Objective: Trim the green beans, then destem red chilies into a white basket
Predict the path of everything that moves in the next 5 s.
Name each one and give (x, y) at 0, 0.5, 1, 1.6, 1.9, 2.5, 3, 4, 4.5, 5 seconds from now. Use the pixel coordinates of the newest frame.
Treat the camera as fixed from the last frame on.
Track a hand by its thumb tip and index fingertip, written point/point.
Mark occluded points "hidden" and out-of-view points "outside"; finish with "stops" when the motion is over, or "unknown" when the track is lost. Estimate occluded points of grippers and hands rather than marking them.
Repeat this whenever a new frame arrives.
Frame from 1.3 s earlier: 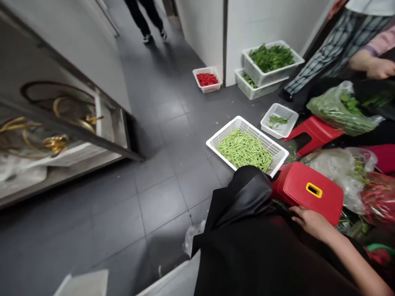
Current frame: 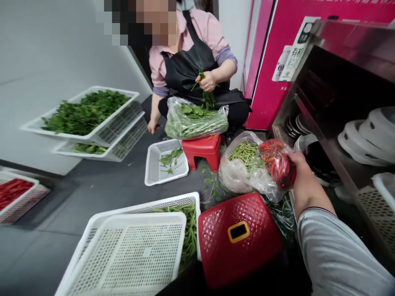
plastic bag of red chilies: (278, 163) (288, 166) (292, 214) outside outside outside outside outside outside outside
right hand: (285, 153)/(292, 155) (296, 141)/(300, 148) unknown

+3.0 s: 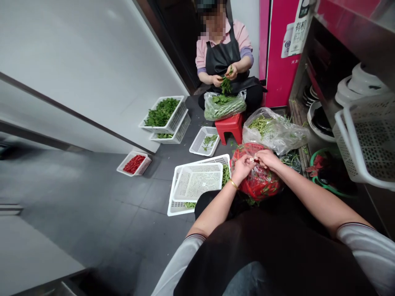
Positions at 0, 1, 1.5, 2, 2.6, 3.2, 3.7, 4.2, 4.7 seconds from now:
right hand: (254, 155)/(257, 160) (256, 162)/(254, 164) (257, 160)/(257, 164) (251, 153)/(257, 161) (258, 157)/(258, 160) (255, 156)/(256, 158) (252, 159)/(254, 161) (254, 151)/(255, 159) (257, 153)/(254, 143)

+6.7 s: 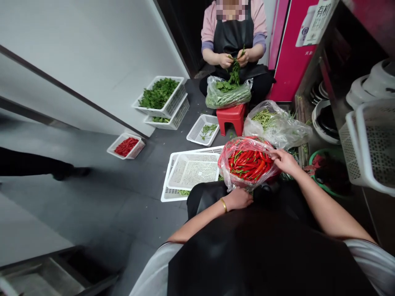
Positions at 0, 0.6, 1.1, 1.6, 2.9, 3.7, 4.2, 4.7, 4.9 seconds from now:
handful of red chilies: hidden hidden hidden hidden (231, 159) (228, 159) (239, 161) (237, 159) (235, 159)
left hand: (252, 200)/(249, 201) (235, 177)/(237, 179) (250, 165)/(249, 162) (234, 167)/(233, 166) (242, 161)/(237, 160) (238, 161)/(233, 157) (249, 164)/(245, 158) (246, 158)/(242, 156) (244, 156)/(241, 156)
right hand: (274, 160)/(268, 155) (247, 171)/(247, 168) (245, 155)/(247, 159) (242, 170)/(243, 168) (246, 163)/(243, 159) (247, 172)/(249, 170) (242, 148)/(247, 151) (240, 149)/(245, 152) (240, 149)/(243, 151)

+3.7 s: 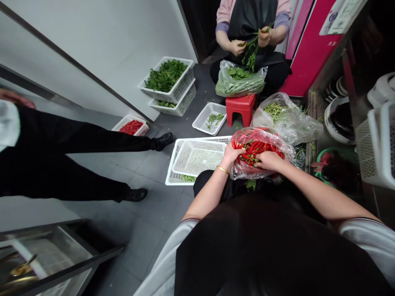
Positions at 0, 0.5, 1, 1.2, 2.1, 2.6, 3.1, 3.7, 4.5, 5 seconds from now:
handful of red chilies: (238, 148) (250, 151) (248, 149) (246, 148) (242, 156) (243, 155) (233, 158) (243, 169) (251, 164) (257, 161)
left hand: (249, 151)/(244, 146) (260, 154)/(256, 148) (257, 148)/(253, 146) (256, 146)/(251, 146) (251, 152)/(248, 147) (247, 148)/(243, 146) (234, 149)/(234, 148) (250, 160)/(249, 159) unknown
right hand: (256, 163)/(257, 161) (255, 137)/(260, 142) (252, 139)/(257, 142) (252, 139)/(254, 141) (257, 164)/(260, 163) (250, 162)/(255, 168) (258, 153)/(257, 148) (248, 170)/(245, 170) (269, 138)/(276, 147) (257, 143)/(260, 151)

